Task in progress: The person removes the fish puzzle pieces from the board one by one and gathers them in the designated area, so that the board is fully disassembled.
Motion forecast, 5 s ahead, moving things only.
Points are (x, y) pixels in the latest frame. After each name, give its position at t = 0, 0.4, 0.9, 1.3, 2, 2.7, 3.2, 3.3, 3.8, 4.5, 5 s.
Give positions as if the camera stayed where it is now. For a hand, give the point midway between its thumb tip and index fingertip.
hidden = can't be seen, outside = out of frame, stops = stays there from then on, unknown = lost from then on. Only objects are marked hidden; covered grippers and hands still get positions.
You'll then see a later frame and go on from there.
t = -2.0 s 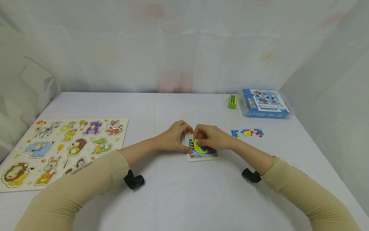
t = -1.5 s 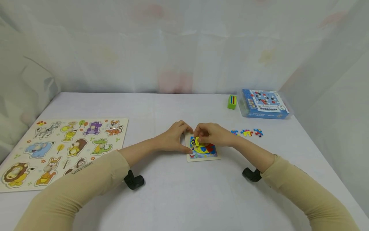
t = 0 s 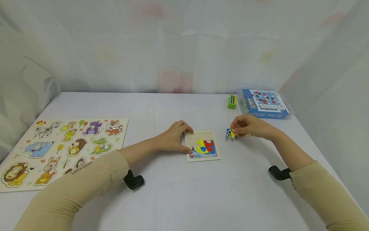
blue and yellow fish-eye puzzle piece: (231, 133) (236, 139) (239, 143) stops
right hand: (229, 132) (235, 136) (237, 140) (236, 141) (237, 141) (236, 138) (223, 136) (220, 136) (205, 139) (198, 145) (197, 146)

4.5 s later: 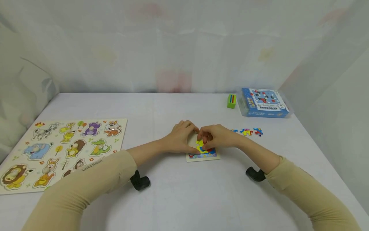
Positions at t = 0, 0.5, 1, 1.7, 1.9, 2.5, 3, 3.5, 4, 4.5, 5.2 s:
yellow fish-body puzzle piece: (200, 145) (200, 145) (200, 144) (200, 144) (200, 144) (200, 143) (200, 142) (201, 142) (206, 137) (224, 134) (242, 134)
right hand: (197, 145) (196, 146) (196, 146) (196, 146) (196, 146) (195, 145) (195, 145) (196, 143) (203, 135) (221, 131) (240, 130)

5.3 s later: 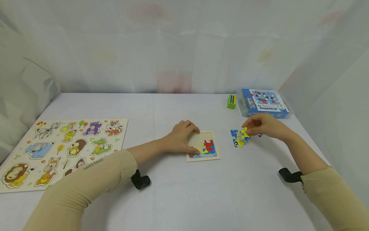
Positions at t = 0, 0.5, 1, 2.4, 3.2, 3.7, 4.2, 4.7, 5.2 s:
yellow fish-body puzzle piece: (244, 135) (250, 141) stops
right hand: (242, 130) (246, 135) (246, 139) (242, 136) (214, 140) (206, 143) stops

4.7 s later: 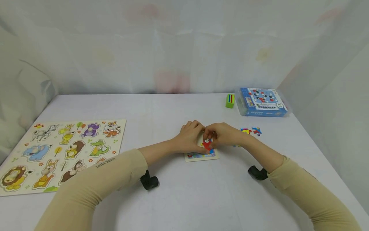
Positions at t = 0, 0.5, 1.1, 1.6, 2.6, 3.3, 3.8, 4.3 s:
red fish-tail puzzle piece: (208, 144) (207, 144) (207, 143) (208, 143) (229, 133) (249, 133) (258, 137) (260, 140)
right hand: (204, 144) (203, 144) (204, 141) (204, 140) (226, 131) (246, 131) (255, 134) (257, 137)

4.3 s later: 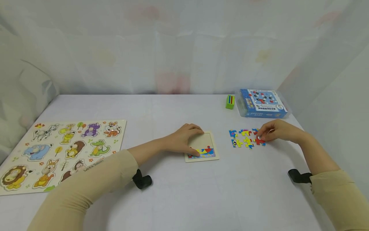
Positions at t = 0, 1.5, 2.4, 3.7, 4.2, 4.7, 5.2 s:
left hand: (198, 144) (196, 144) (188, 145) stops
right hand: (257, 138) (243, 131) (196, 143) (188, 154) stops

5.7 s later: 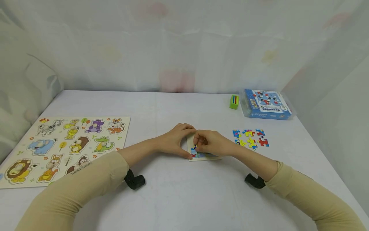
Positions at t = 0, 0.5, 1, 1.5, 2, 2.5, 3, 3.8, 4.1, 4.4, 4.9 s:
light blue corner puzzle piece: (195, 152) (195, 151) (199, 145) (215, 136) (231, 135) (240, 146) (244, 154) stops
right hand: (192, 148) (192, 146) (197, 139) (213, 132) (229, 132) (239, 142) (241, 149) (240, 151) (241, 150) (239, 148) (222, 146)

